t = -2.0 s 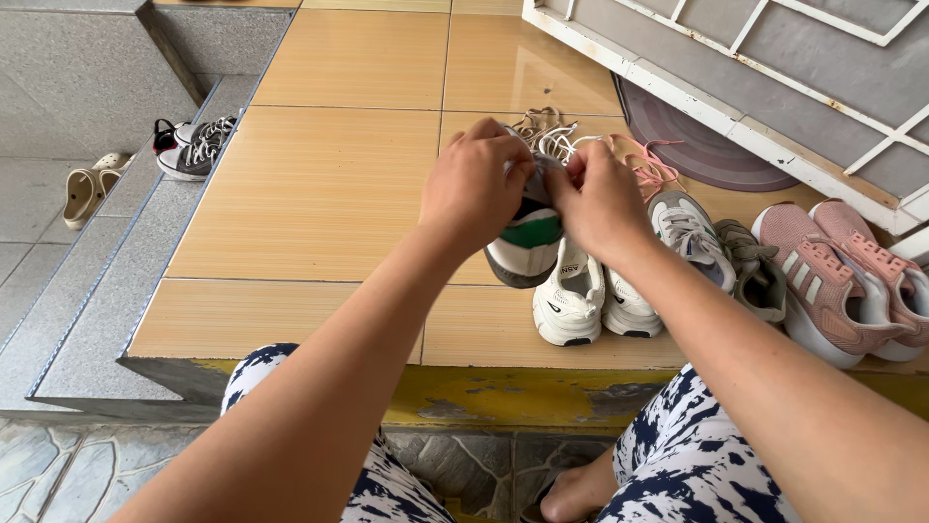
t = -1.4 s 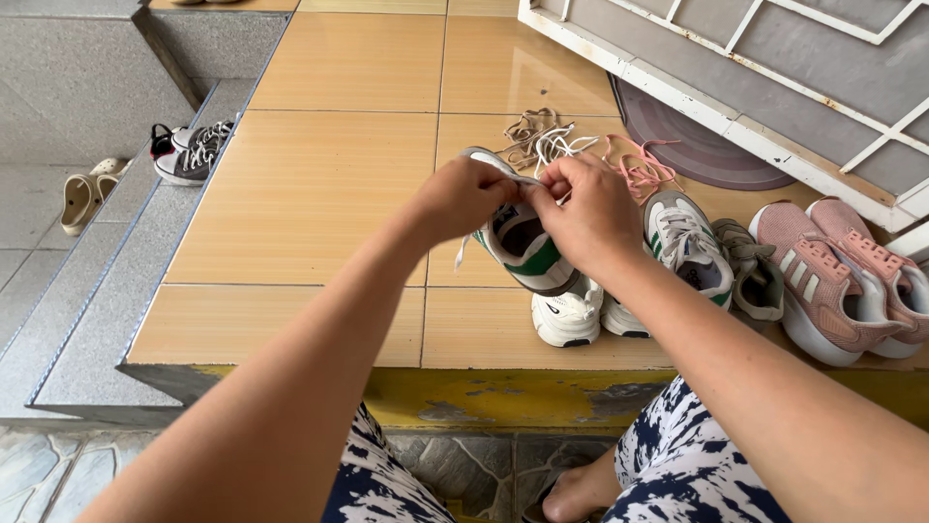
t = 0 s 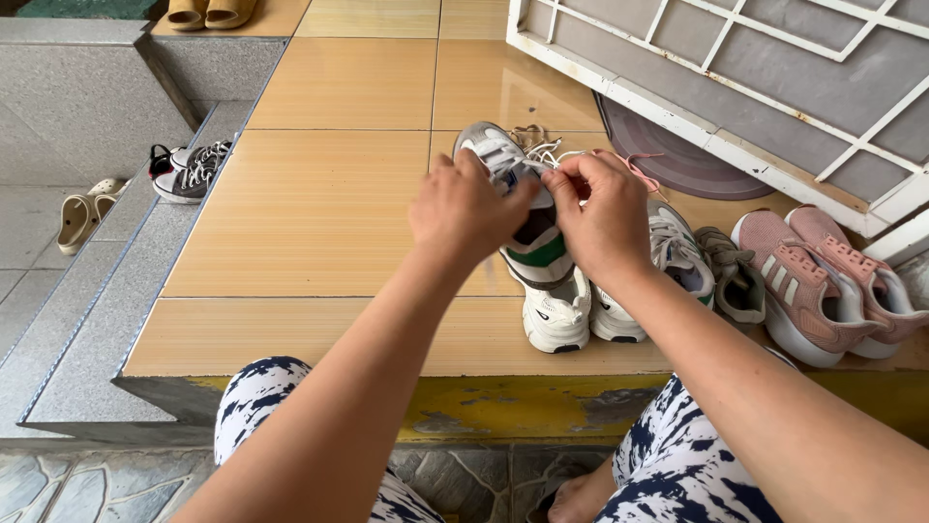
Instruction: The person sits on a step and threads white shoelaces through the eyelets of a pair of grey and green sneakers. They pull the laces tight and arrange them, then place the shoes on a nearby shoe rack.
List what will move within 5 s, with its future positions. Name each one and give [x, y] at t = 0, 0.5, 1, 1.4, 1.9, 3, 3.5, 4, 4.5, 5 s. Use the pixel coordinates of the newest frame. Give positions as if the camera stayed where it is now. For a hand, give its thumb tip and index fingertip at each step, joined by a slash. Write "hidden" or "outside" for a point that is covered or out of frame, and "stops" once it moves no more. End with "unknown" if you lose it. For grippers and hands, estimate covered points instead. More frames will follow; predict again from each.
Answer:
white and grey sneaker with green stripes: [518, 203] [518, 198] [532, 152] [543, 151] [532, 187] [524, 176] [499, 187] [476, 203] [487, 197] [449, 188]
flat white shoelace: [520, 164] [524, 162] [542, 141] [556, 147] [550, 173] [539, 155] [524, 163] [480, 193] [513, 171] [459, 160]
left hand: [521, 186]/[473, 176] [502, 166]/[488, 164] [572, 219]/[563, 212] [537, 199]/[500, 155] [509, 192]/[480, 167] [487, 181]/[477, 149] [460, 184]/[466, 152] [453, 207]/[443, 164] [443, 216]/[438, 169] [417, 204]/[395, 161]
right hand: [546, 172]/[559, 179] [548, 171]/[560, 177] [543, 186]/[566, 204] [564, 183]/[560, 201] [571, 204]/[560, 205] [576, 152]/[565, 155] [548, 141]/[542, 137] [504, 204]/[489, 178] [564, 153]/[564, 147] [617, 224]/[615, 179]

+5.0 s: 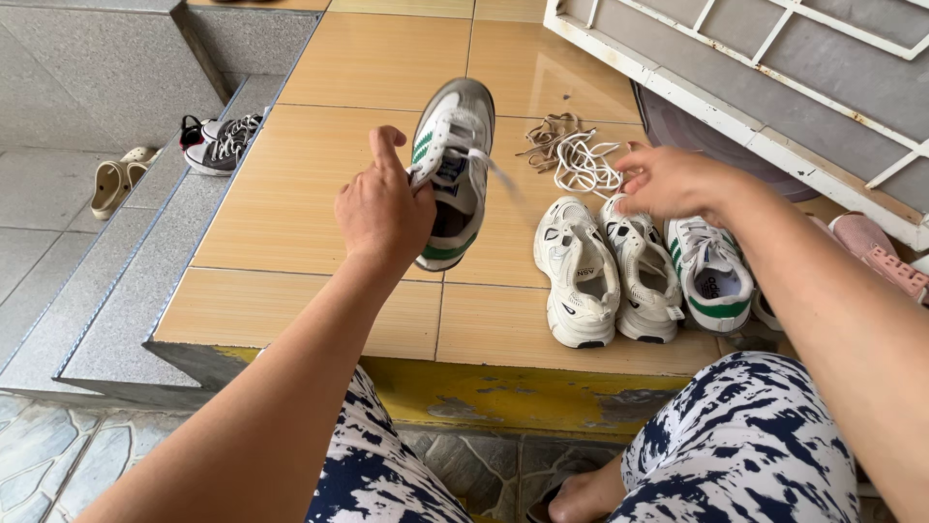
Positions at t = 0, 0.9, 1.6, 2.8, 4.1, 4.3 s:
white and grey sneaker with green stripes: [451, 171] [527, 170] [527, 184] [501, 232] [528, 177] [525, 198]
flat white shoelace: [462, 142] [541, 134] [528, 153] [497, 148] [543, 157] [557, 172]
left hand: [418, 187]/[396, 143] [538, 160]/[504, 111] [508, 128]/[508, 155] [457, 73]/[475, 84] [505, 191]/[484, 178] [494, 198]/[480, 187]
right hand: [620, 211]/[619, 166] [569, 172]/[597, 146] [559, 182]/[580, 161] [539, 224]/[541, 219] [569, 190]/[568, 194] [580, 142]/[570, 155]

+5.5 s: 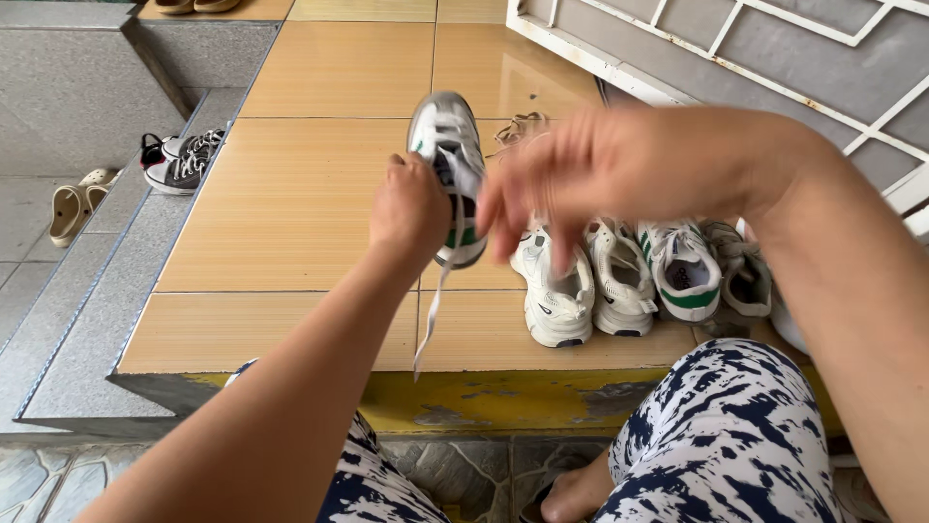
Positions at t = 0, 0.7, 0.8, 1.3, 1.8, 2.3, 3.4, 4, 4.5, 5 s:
white and grey sneaker with green stripes: [449, 174] [527, 164] [525, 170] [518, 169] [516, 204] [514, 213] [539, 241] [497, 190] [509, 199] [509, 186]
flat white shoelace: [454, 189] [529, 171] [531, 174] [540, 146] [527, 165] [526, 220] [550, 251] [512, 190] [531, 197] [527, 162]
left hand: [426, 177]/[417, 174] [484, 185]/[482, 170] [484, 186]/[482, 174] [476, 201]/[478, 180] [479, 224]/[478, 200] [480, 232]/[479, 214] [510, 240]/[515, 221] [468, 210]/[464, 195] [489, 216]/[479, 204] [473, 208]/[464, 209]
right hand: [538, 204]/[509, 216] [559, 135]/[564, 145] [558, 136]/[569, 141] [590, 131]/[587, 134] [561, 133]/[565, 135] [517, 189]/[524, 181] [543, 196]/[539, 190] [561, 150]/[565, 143] [530, 171]/[535, 172] [555, 100]/[547, 114]

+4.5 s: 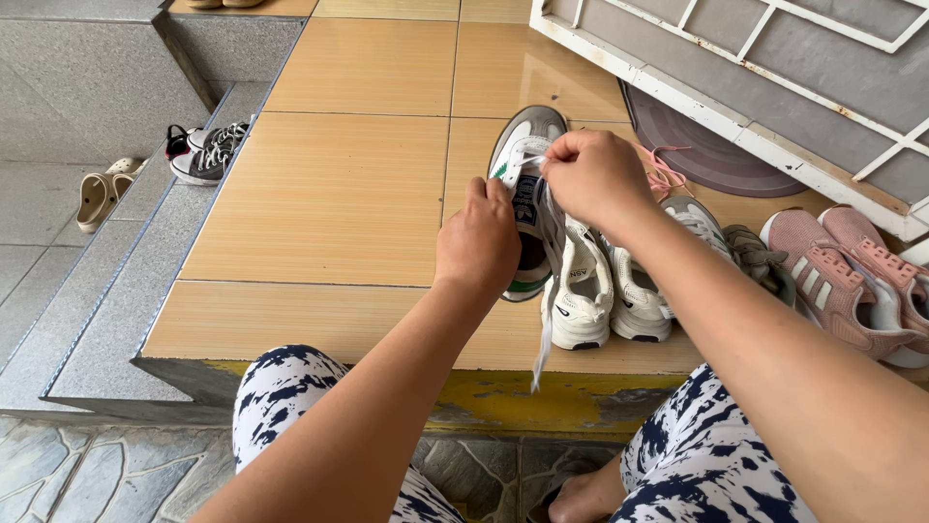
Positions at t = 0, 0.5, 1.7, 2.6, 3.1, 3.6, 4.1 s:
white and grey sneaker with green stripes: [524, 198] [524, 184] [502, 192] [515, 194] [525, 208] [526, 235] [525, 225]
flat white shoelace: [546, 196] [544, 161] [512, 197] [523, 195] [541, 219] [542, 232] [541, 218]
left hand: [503, 215]/[493, 202] [486, 206]/[477, 207] [463, 224]/[456, 216] [477, 223]/[469, 212] [493, 225]/[486, 214] [491, 252]/[486, 239] [489, 243]/[484, 230]
right hand: [546, 169]/[551, 170] [574, 97]/[566, 112] [520, 198]/[546, 203] [526, 166]/[539, 158] [556, 161]/[570, 165] [556, 186]/[562, 184] [563, 193]/[567, 195]

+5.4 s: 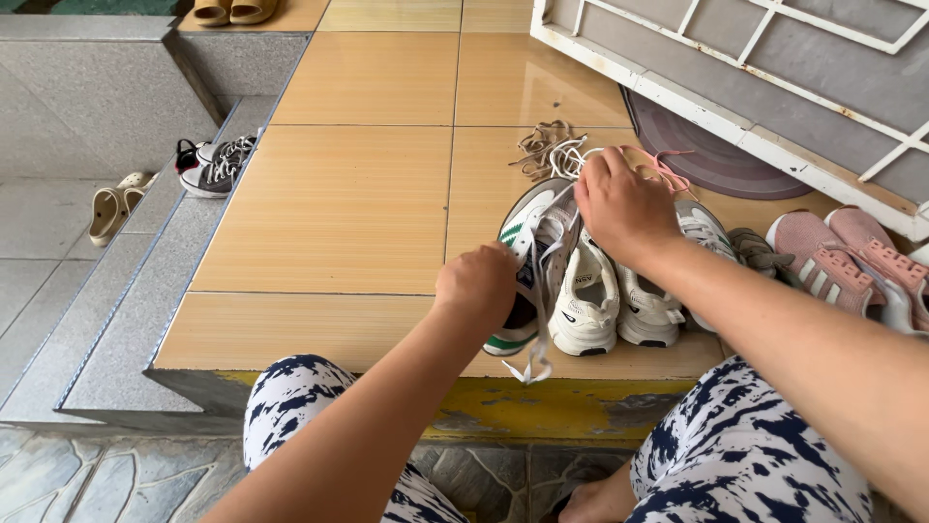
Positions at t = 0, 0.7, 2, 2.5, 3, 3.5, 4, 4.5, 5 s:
white and grey sneaker with green stripes: [531, 261] [507, 240] [501, 233] [505, 258] [479, 233] [499, 218] [483, 220] [496, 237] [490, 255]
flat white shoelace: [552, 240] [525, 199] [515, 197] [514, 218] [512, 185] [525, 191] [487, 172] [509, 194] [503, 217]
left hand: [499, 277]/[495, 266] [470, 262]/[464, 250] [476, 230]/[464, 220] [473, 244]/[473, 229] [446, 215]/[445, 207] [466, 205]/[464, 193] [462, 221]/[444, 202] [477, 240]/[489, 189] [487, 216]/[489, 213]
right hand: [580, 185]/[597, 179] [593, 181]/[601, 182] [533, 205]/[535, 195] [538, 218]/[544, 198] [602, 177]/[609, 151] [550, 165]/[558, 171] [512, 202]/[517, 197] [533, 229]/[522, 218] [533, 241]/[522, 229]

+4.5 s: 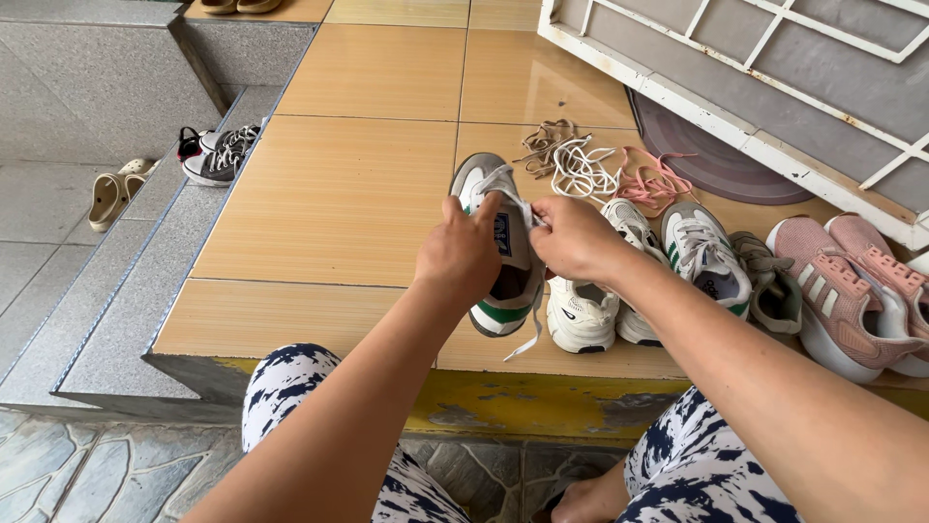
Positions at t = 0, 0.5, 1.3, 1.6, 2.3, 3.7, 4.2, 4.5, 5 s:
white and grey sneaker with green stripes: [499, 240] [493, 257] [498, 224] [495, 219] [510, 233] [550, 240] [500, 234] [507, 261] [525, 290]
flat white shoelace: [512, 196] [506, 219] [505, 176] [524, 178] [527, 189] [503, 217] [502, 192] [521, 201] [569, 214]
left hand: [480, 242]/[492, 191] [490, 219]/[492, 216] [495, 162]/[491, 174] [478, 148]/[480, 155] [520, 188]/[513, 196] [436, 222]/[410, 200] [482, 233]/[468, 225] [482, 244]/[480, 225] [499, 288]/[515, 262]
right hand: [537, 232]/[526, 220] [536, 244]/[525, 232] [529, 216]/[541, 216] [576, 181]/[578, 181] [542, 205]/[552, 205] [576, 208]/[584, 214] [518, 221]/[536, 230] [525, 204]/[530, 190] [601, 157]/[593, 162]

